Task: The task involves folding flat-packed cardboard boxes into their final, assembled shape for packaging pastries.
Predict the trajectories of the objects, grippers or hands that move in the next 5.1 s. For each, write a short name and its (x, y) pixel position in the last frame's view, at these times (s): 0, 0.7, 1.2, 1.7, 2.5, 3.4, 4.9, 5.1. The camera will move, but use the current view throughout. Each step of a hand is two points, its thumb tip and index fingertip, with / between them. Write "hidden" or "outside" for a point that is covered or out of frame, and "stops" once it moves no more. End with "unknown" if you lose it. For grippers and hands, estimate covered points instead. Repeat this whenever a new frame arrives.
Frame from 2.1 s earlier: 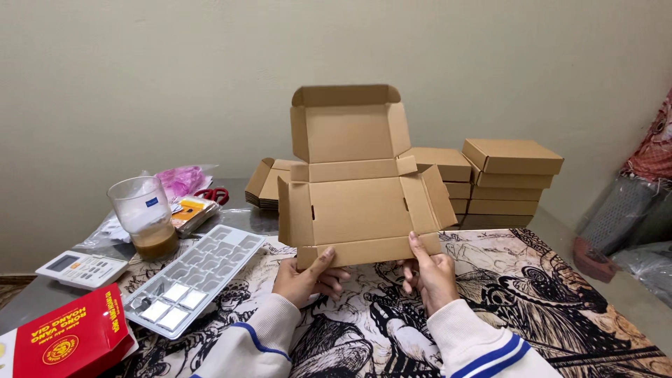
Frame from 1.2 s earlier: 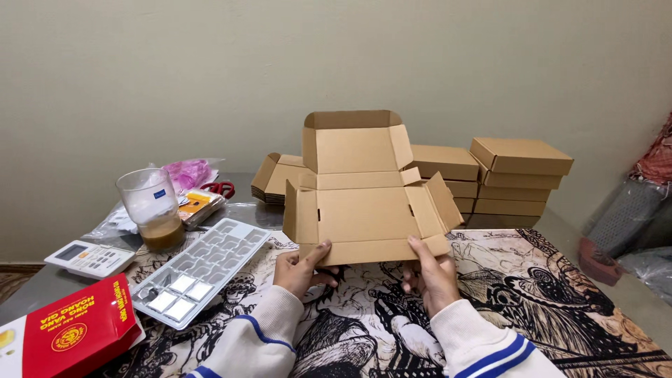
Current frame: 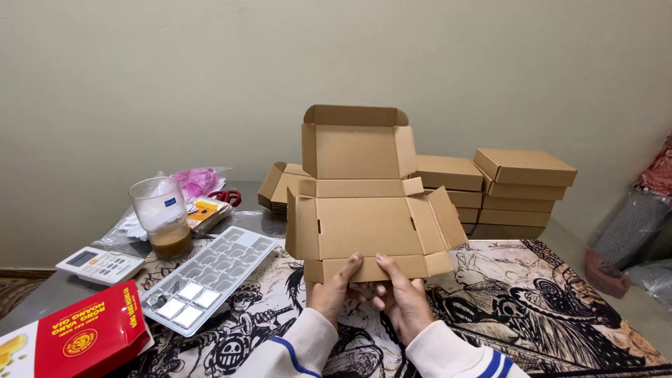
brown cardboard mailer box: (361, 195) (358, 178) (339, 181) (338, 187) (370, 191) (395, 206) (387, 206) (387, 214)
left hand: (362, 256)/(357, 266) (341, 244)/(329, 246) (332, 241)/(318, 241) (349, 262)/(328, 244) (348, 256)/(337, 251) (356, 268)/(350, 259) (346, 263)/(339, 261) (335, 251)/(333, 261)
right hand: (377, 255)/(384, 260) (400, 253)/(406, 260) (390, 257)/(394, 270) (385, 260)/(387, 260) (385, 262)/(390, 264) (392, 258)/(397, 255) (424, 241)/(442, 252) (429, 242)/(438, 244)

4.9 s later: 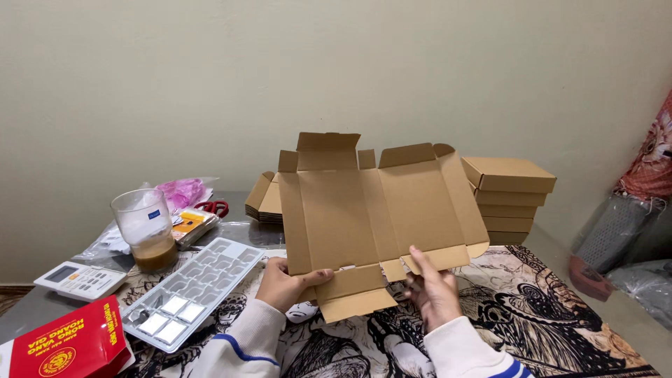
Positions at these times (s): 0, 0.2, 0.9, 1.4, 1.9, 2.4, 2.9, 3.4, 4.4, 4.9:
brown cardboard mailer box: (373, 215) (373, 224) (337, 218) (327, 220) (318, 203) (308, 201) (321, 203) (349, 197) (375, 191) (367, 190)
left hand: (332, 274)/(326, 271) (321, 262)/(319, 272) (373, 271)/(367, 265) (368, 268)/(361, 265) (348, 262)/(346, 270) (345, 254)/(341, 259) (357, 259)/(348, 259) (356, 261)/(350, 257) (368, 262)/(363, 269) (356, 253)/(354, 260)
right hand: (409, 250)/(428, 260) (414, 251)/(424, 252) (379, 260)/(400, 276) (389, 261)/(394, 275) (396, 260)/(398, 264) (377, 271)/(376, 269) (383, 267)/(389, 273) (394, 259)/(398, 267) (405, 255)/(422, 259) (411, 252)/(427, 267)

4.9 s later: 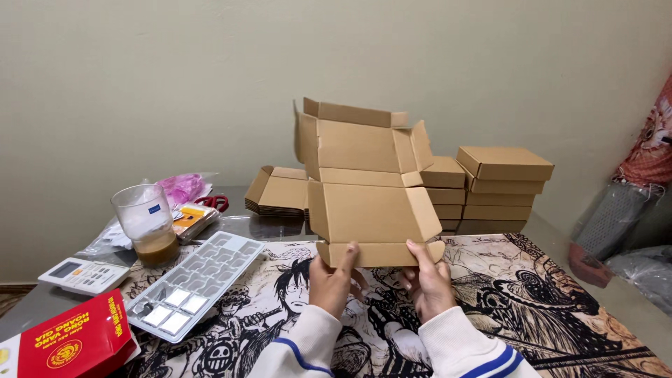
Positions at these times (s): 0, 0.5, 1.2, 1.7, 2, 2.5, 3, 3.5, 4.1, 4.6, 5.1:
brown cardboard mailer box: (364, 181) (351, 175) (358, 179) (382, 188) (388, 184) (404, 188) (409, 197) (405, 194) (387, 184) (342, 191) (306, 209)
left hand: (355, 243)/(352, 250) (345, 236)/(344, 245) (348, 239)/(349, 249) (367, 255)/(365, 258) (377, 265)/(372, 266) (374, 260)/(370, 263) (361, 249)/(358, 251) (353, 249)/(353, 255) (330, 235)/(331, 252) (349, 242)/(362, 263) (346, 243)/(360, 253)
right hand: (409, 241)/(425, 255) (398, 246)/(399, 252) (390, 249)/(389, 252) (394, 247)/(397, 252) (393, 247)/(397, 250) (403, 243)/(410, 250) (417, 240)/(422, 247) (420, 239)/(432, 250) (412, 249)/(431, 260) (388, 254)/(421, 273) (390, 254)/(395, 259)

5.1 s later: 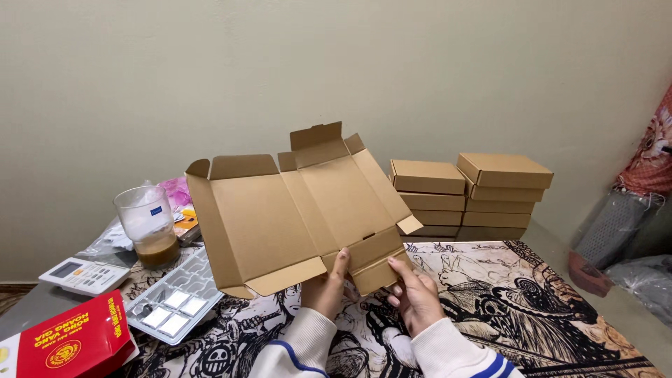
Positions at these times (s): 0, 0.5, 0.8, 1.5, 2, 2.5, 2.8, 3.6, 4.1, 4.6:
brown cardboard mailer box: (307, 213) (304, 205) (321, 203) (330, 207) (326, 218) (330, 213) (323, 209) (328, 210) (381, 177) (397, 181)
left hand: (345, 248)/(360, 258) (336, 240)/(340, 267) (342, 246)/(342, 270) (350, 251)/(341, 257) (356, 259)/(329, 250) (362, 258)/(338, 253) (352, 253)/(335, 246) (342, 247)/(328, 256) (386, 280)/(379, 268) (379, 273)/(368, 278)
right hand: (389, 260)/(395, 265) (387, 258)/(393, 260) (400, 258)/(401, 253) (396, 259)/(399, 253) (385, 263)/(397, 263) (390, 263)/(408, 260) (395, 259)/(405, 273) (398, 264)/(394, 264) (385, 265)/(401, 264) (409, 252)/(422, 260)

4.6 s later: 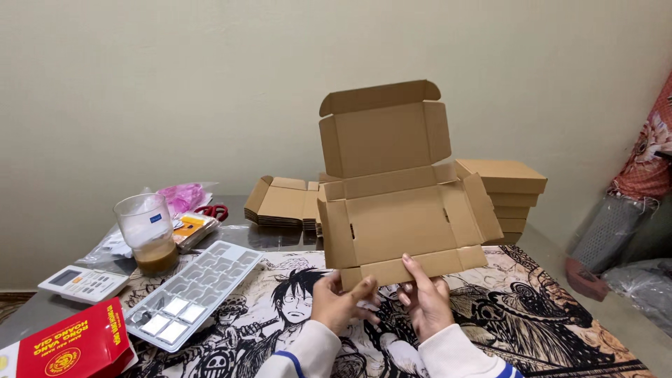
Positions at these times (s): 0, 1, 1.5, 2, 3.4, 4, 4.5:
brown cardboard mailer box: (392, 187) (360, 191) (353, 197) (354, 198) (358, 230) (350, 257) (317, 233)
left hand: (374, 277)/(364, 282) (333, 248)/(331, 255) (346, 256)/(349, 256) (343, 253)/(338, 253) (308, 264)/(305, 259) (296, 248)/(295, 245) (285, 253)/(273, 259)
right hand: (404, 257)/(416, 264) (405, 254)/(410, 266) (402, 260)/(407, 272) (415, 255)/(419, 257) (425, 256)/(424, 257) (439, 246)/(430, 250) (385, 270)/(408, 231)

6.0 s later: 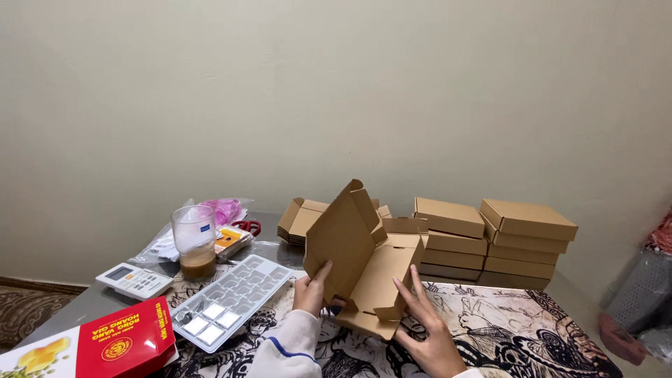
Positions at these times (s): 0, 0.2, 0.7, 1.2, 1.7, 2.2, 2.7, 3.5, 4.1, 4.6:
brown cardboard mailer box: (365, 262) (362, 260) (397, 254) (377, 264) (359, 260) (382, 247) (378, 250) (345, 261) (344, 250) (349, 252)
left hand: (332, 261)/(330, 274) (329, 261)/(328, 262) (362, 275)/(357, 274) (375, 300)/(382, 307) (356, 292)/(360, 303) (349, 261)/(369, 311) (361, 321)/(376, 279) (365, 304)/(360, 281) (363, 308)/(359, 290) (364, 312)/(362, 294)
right hand: (394, 330)/(395, 278) (391, 326)/(398, 279) (425, 302)/(451, 282) (392, 314)/(411, 280) (351, 316)/(374, 295) (397, 289)/(408, 282) (389, 292)/(410, 283) (372, 302)/(372, 300) (370, 310)/(371, 309) (371, 312)/(373, 314)

